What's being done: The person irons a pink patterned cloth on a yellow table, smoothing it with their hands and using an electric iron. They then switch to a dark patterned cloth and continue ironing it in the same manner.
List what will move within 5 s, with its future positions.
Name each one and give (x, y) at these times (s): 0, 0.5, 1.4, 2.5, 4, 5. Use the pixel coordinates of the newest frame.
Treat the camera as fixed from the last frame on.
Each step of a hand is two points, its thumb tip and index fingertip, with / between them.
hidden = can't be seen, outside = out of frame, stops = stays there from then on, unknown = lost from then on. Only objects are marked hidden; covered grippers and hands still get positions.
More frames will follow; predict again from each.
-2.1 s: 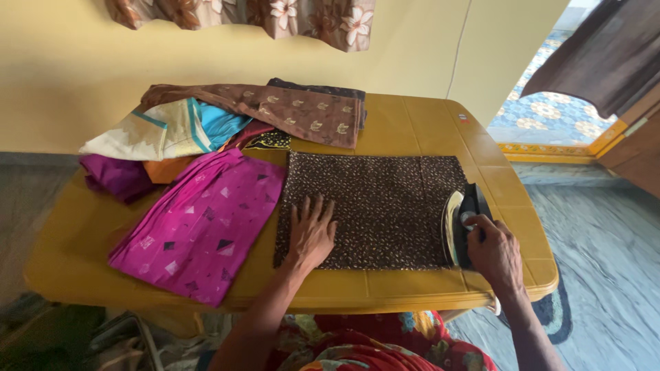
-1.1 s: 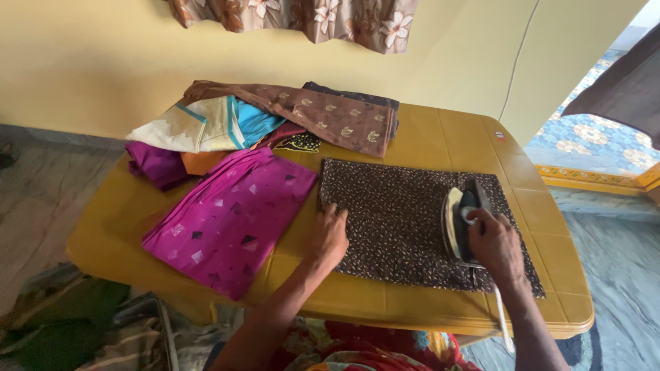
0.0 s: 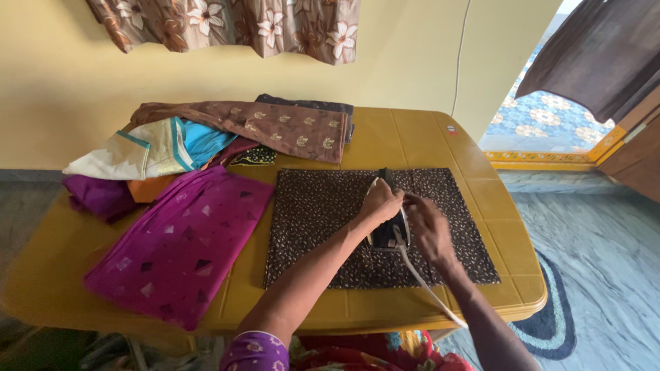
black electric iron: (387, 213) (348, 219) (301, 225) (277, 220) (341, 195) (338, 227)
left hand: (399, 189)/(386, 193) (357, 196)/(350, 196) (302, 214)/(301, 206) (282, 196)/(277, 192) (347, 163)/(339, 165) (318, 212)/(316, 206)
right hand: (413, 208)/(410, 195) (404, 231)/(405, 205) (382, 231)/(391, 203) (380, 230)/(389, 203) (380, 227)/(390, 200) (334, 244)/(354, 211)

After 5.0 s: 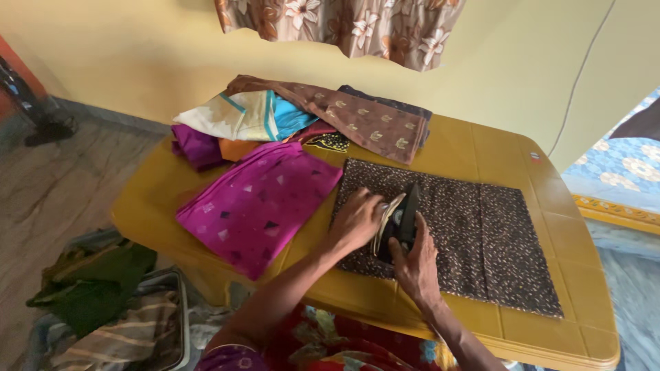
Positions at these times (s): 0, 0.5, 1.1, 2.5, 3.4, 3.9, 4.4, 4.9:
black electric iron: (398, 225) (391, 191) (442, 241) (495, 230) (515, 270) (514, 209) (476, 241) (431, 196)
left hand: (380, 206)/(378, 201) (356, 214)/(355, 195) (392, 217)/(392, 196) (388, 219)/(390, 198) (385, 217)/(388, 198) (386, 218)/(389, 199) (382, 212)/(383, 192) (362, 204)/(361, 187)
right hand: (393, 239)/(419, 212) (397, 191)/(411, 173) (455, 250)/(471, 229) (507, 244)/(524, 221) (533, 287)/(549, 260) (529, 215)/(542, 196) (490, 252)/(504, 228) (441, 201)/(453, 178)

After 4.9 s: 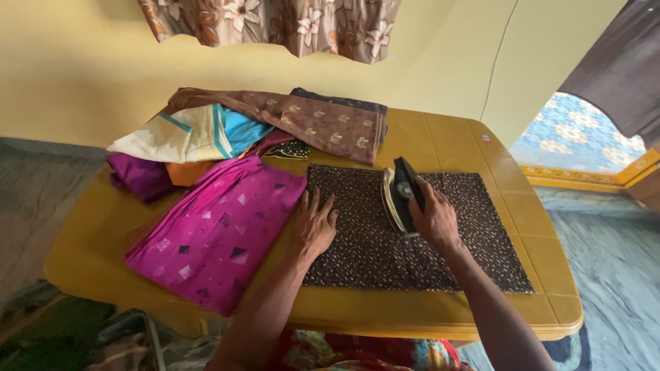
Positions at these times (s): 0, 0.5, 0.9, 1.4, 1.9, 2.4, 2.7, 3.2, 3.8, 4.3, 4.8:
black electric iron: (401, 196) (379, 231) (343, 214) (326, 193) (361, 249) (396, 186) (400, 194) (435, 240) (456, 234) (472, 243) (565, 210)
left hand: (335, 212)/(331, 194) (316, 214)/(318, 196) (311, 214)/(308, 184) (315, 198)/(314, 172) (327, 208)/(323, 193) (327, 209)/(322, 194) (326, 208)/(323, 194) (326, 214)/(314, 196) (329, 234)/(305, 231) (331, 236)/(304, 232) (316, 223)/(305, 222)
right hand: (412, 200)/(421, 176) (395, 238)/(400, 212) (357, 219)/(364, 193) (339, 194)/(344, 172) (379, 260)/(386, 230) (407, 190)/(416, 168) (410, 198)/(420, 178) (447, 251)/(456, 226) (466, 243)/(476, 219) (482, 237)/(487, 242) (546, 229)/(569, 225)

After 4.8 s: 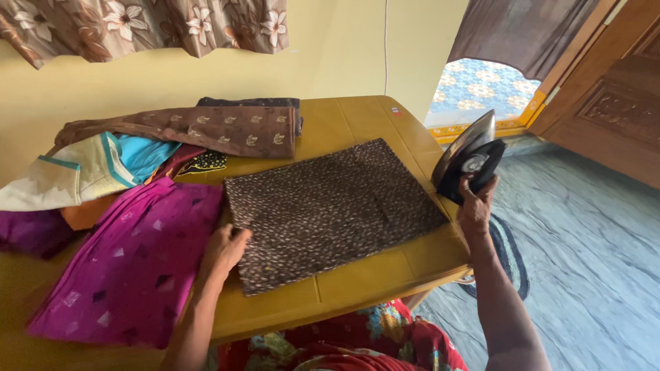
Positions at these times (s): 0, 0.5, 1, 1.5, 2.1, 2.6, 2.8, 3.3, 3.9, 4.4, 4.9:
black electric iron: (469, 160) (458, 175) (458, 174) (454, 175) (454, 183) stops
dark brown speckled cloth: (326, 211) (306, 218) (304, 215) (303, 217) (301, 218) (299, 227) (289, 229) (240, 240) (232, 245) (250, 240) (269, 233)
left hand: (247, 231)/(237, 233) (221, 234)/(209, 230) (224, 234)/(205, 221) (226, 234)/(207, 219) (224, 236)/(207, 223) (217, 236)/(203, 224) (213, 238)/(201, 227) (202, 230)/(198, 224) (221, 233)/(187, 222) (241, 228)/(218, 198) (241, 230)/(228, 214)
right hand: (461, 181)/(478, 172) (458, 193)/(459, 189) (457, 199)/(463, 191) (456, 199)/(470, 191) (395, 216)/(412, 199) (392, 204)/(399, 193) (374, 192)/(373, 182) (251, 218)/(261, 214) (287, 210)/(296, 182) (344, 214)/(333, 203) (290, 296)/(283, 240)

